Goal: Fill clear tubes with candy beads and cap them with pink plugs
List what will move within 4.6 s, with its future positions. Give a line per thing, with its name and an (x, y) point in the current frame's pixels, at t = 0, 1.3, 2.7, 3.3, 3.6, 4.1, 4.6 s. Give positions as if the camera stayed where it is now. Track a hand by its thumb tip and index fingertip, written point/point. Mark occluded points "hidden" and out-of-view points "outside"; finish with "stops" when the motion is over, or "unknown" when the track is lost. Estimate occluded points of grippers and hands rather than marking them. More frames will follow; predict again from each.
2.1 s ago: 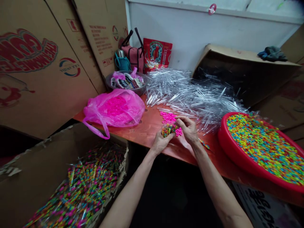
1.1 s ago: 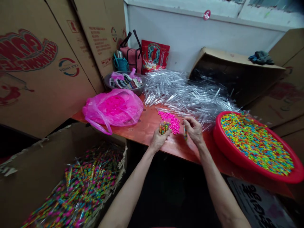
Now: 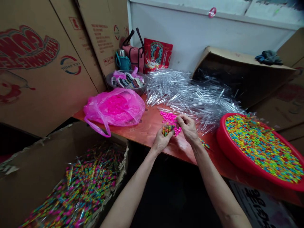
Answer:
right hand: (177, 118)/(176, 122) (176, 133)/(174, 135) (176, 119)/(175, 120) (173, 124)/(174, 123) (174, 125)/(175, 123) (173, 126)/(173, 125) (173, 125)/(174, 123)

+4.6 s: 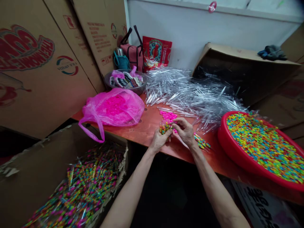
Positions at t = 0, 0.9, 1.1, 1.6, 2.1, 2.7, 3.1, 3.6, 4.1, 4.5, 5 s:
left hand: (173, 129)/(172, 133) (174, 129)/(172, 133) (174, 130)/(173, 131) (174, 130)/(172, 134) (174, 130)/(172, 135) (173, 129)/(172, 133) (172, 128)/(171, 131) (172, 127)/(170, 125) stops
right hand: (173, 125)/(173, 122) (173, 126)/(173, 123) (173, 126)/(173, 122) (174, 127)/(172, 125) (176, 120)/(174, 120) (173, 125)/(173, 122) (180, 122)/(179, 120) (179, 131)/(177, 133) (179, 129)/(179, 132) (176, 117)/(177, 116) (174, 117)/(174, 115)

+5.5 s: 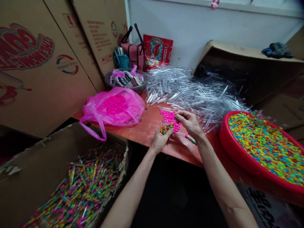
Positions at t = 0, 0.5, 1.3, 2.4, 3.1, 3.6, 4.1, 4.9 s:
right hand: (175, 117)/(174, 117) (173, 122)/(173, 120) (195, 122)/(193, 121) (186, 117)/(186, 117) (173, 119)/(171, 122) (174, 118)/(174, 123) (170, 123)/(172, 123) (190, 119)/(190, 120)

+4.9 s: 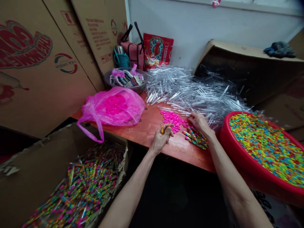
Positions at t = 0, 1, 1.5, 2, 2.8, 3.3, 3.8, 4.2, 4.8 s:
left hand: (172, 128)/(174, 127) (170, 126)/(171, 127) (170, 127)/(170, 125) (170, 127)/(172, 127) (169, 126)/(170, 128) (170, 127)/(172, 127) (170, 127)/(170, 120) stops
right hand: (190, 119)/(190, 121) (170, 122)/(171, 120) (186, 119)/(186, 121) (176, 117)/(175, 116) (168, 123)/(167, 121) (170, 124)/(172, 113) (169, 125)/(171, 116) (171, 126)/(170, 121) (169, 128)/(166, 124)

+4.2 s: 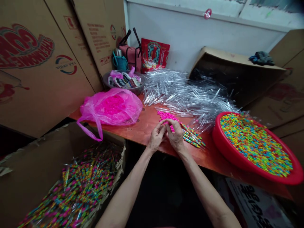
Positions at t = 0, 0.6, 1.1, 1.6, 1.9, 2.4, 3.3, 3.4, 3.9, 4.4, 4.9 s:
bunch of pink-capped candy tubes: (192, 136) (192, 136) (188, 135) (187, 138) (182, 142) (41, 182) hidden hidden hidden hidden hidden
bunch of candy-filled tubes: hidden hidden hidden hidden hidden hidden (265, 117) (265, 117) (265, 117) (248, 114) (262, 116)
left hand: (167, 127)/(167, 121) (165, 126)/(165, 121) (172, 134)/(174, 137) (188, 131)/(192, 134) (179, 133)/(181, 132) (70, 158)/(63, 159) (203, 126)/(196, 112) (209, 129)/(203, 112) (218, 114)/(217, 103) (240, 121)/(242, 111) (266, 122)/(260, 108)
right hand: (167, 125)/(166, 121) (166, 126)/(163, 123) (190, 126)/(190, 129) (187, 132)/(190, 136) (178, 131)/(180, 135) (72, 159)/(80, 151) (199, 145)/(194, 142) (204, 147)/(198, 143) (292, 131)/(287, 128) (251, 120)/(252, 115) (259, 110)/(257, 111)

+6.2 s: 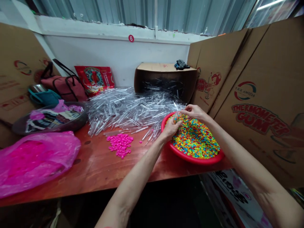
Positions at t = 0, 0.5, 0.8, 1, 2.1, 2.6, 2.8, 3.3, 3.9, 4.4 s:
bunch of candy-filled tubes: (177, 118) (177, 117) (176, 118) (176, 117) (177, 119) (173, 117) (172, 117) (154, 133) (162, 153) (160, 157)
single clear candy tube: hidden hidden hidden hidden hidden hidden (185, 105) (220, 140) (220, 144) (211, 136)
left hand: (185, 121)/(183, 120) (185, 121)/(181, 118) (185, 122)/(181, 119) (184, 121)/(180, 119) (187, 123)/(183, 118) (182, 120)/(179, 116) (181, 118)/(177, 114) (167, 132)/(163, 126) (176, 152)/(171, 142) (174, 156)/(168, 146)
right hand: (180, 110)/(184, 112) (184, 115)/(185, 115) (183, 110)/(184, 109) (183, 115)/(184, 113) (184, 119)/(184, 118) (177, 114)/(180, 116) (182, 108)/(184, 111) (222, 144)/(218, 141) (223, 150)/(220, 148) (214, 139)/(211, 132)

